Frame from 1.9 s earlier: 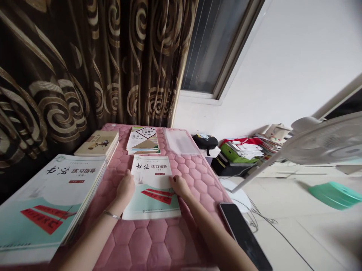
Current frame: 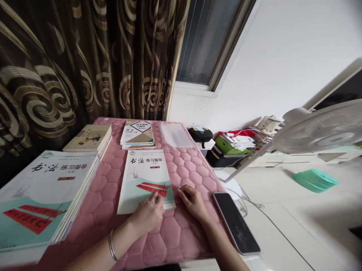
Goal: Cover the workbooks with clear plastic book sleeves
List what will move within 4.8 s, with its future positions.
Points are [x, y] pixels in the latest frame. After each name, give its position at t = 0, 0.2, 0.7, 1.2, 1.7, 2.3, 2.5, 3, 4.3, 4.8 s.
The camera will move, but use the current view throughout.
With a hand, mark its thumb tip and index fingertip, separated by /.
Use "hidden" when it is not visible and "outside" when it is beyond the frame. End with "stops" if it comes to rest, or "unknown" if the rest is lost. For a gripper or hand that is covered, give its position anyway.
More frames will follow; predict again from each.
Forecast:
left hand: [159, 207]/[161, 204] [158, 207]/[161, 204] [156, 198]/[158, 203] [156, 196]/[159, 203] [156, 196]/[159, 204] [155, 197]/[159, 203] [156, 196]/[159, 203] [157, 198]/[159, 204] [156, 196]/[159, 200] [158, 200]/[161, 204]
right hand: [179, 190]/[178, 196] [178, 190]/[179, 197] [173, 194]/[172, 189] [165, 190]/[167, 189] [168, 195]/[169, 185] [179, 199]/[178, 202] [179, 191]/[179, 192] [170, 183]/[169, 191] [166, 188]/[167, 187] [169, 191]/[166, 192]

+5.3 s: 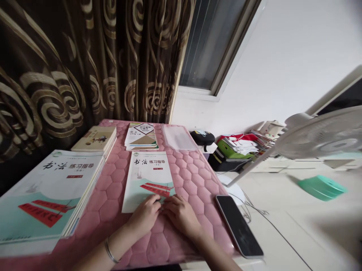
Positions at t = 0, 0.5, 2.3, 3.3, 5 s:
white and teal calligraphy workbook: [149, 179] [150, 179] [150, 173] [157, 151] [55, 200]
left hand: [156, 207]/[162, 211] [127, 199]/[133, 203] [137, 162]/[134, 165] [128, 153]/[131, 152] unknown
right hand: [165, 209]/[161, 210] [170, 202]/[168, 208] [167, 159]/[170, 167] [180, 156]/[180, 162] [80, 186]/[87, 191]

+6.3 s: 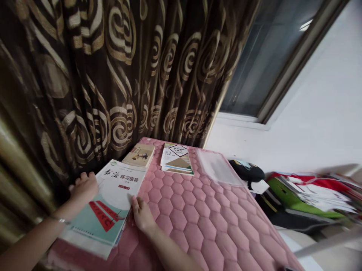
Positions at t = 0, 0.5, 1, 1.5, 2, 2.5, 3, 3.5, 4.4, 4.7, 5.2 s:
white and teal calligraphy workbook: [107, 202] [115, 190] stops
clear plastic book sleeve: [219, 166] [219, 166] [219, 166] [219, 163] [220, 166] [206, 207] [204, 213] [199, 206] [190, 210] [191, 210] [189, 214]
left hand: [94, 180]/[96, 177] [176, 201]/[179, 195] [170, 198]/[172, 192] [170, 198]/[172, 193] [170, 197]/[172, 193] [174, 199]/[171, 191] [177, 202]/[172, 191] [175, 189]/[177, 196] [161, 194]/[162, 194] [151, 192]/[152, 193] [146, 196]/[146, 195]
right hand: [134, 196]/[131, 208] [203, 207]/[197, 203] [215, 188]/[210, 189] [209, 172]/[209, 170] [217, 180]/[213, 180] [195, 224]/[193, 223] [225, 206]/[227, 208] [200, 202]/[193, 202] [223, 211]/[222, 203] [241, 216]/[239, 206] [247, 222]/[236, 211]

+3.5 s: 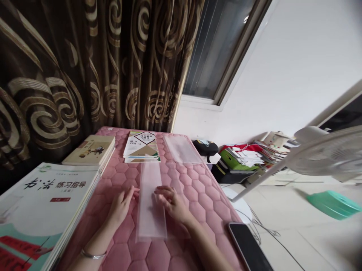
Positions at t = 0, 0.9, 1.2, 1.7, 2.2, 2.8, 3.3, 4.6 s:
clear plastic book sleeve: [158, 199] [152, 203] [154, 202] [152, 207] [154, 206] [158, 207] [155, 205] [145, 201]
left hand: [133, 187]/[138, 192] [120, 194]/[121, 194] [107, 195]/[109, 196] [101, 201]/[102, 200] unknown
right hand: [159, 195]/[154, 194] [184, 192]/[184, 185] [198, 193]/[197, 184] [203, 196]/[195, 188] [202, 194]/[194, 189] [183, 196]/[181, 182] [180, 190]/[179, 183] unknown

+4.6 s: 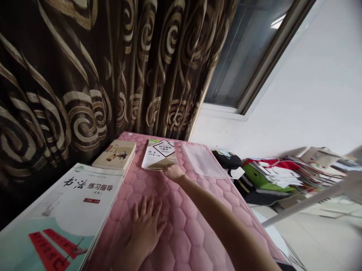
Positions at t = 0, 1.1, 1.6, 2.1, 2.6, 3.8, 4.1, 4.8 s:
clear plastic book sleeve: [170, 213] [177, 222] [175, 244] [171, 224] stops
white and tan Chinese language workbook: hidden [160, 167] [192, 192] [213, 231] [212, 233] [208, 227] stops
left hand: [161, 220]/[161, 202] [161, 220]/[161, 202] [161, 220]/[160, 204] [153, 224]/[153, 205] [181, 233]/[179, 211] [176, 225]/[175, 207] [176, 227]/[175, 209] [176, 230]/[177, 212]

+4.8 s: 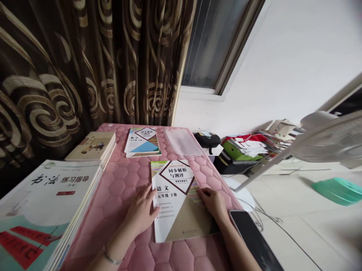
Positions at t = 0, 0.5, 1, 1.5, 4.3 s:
white and tan Chinese language workbook: [180, 198] [180, 198] [180, 198] [181, 198] [160, 212]
right hand: [199, 190]/[197, 193] [198, 189]/[199, 194] [194, 179]/[197, 187] [195, 180]/[196, 187] unknown

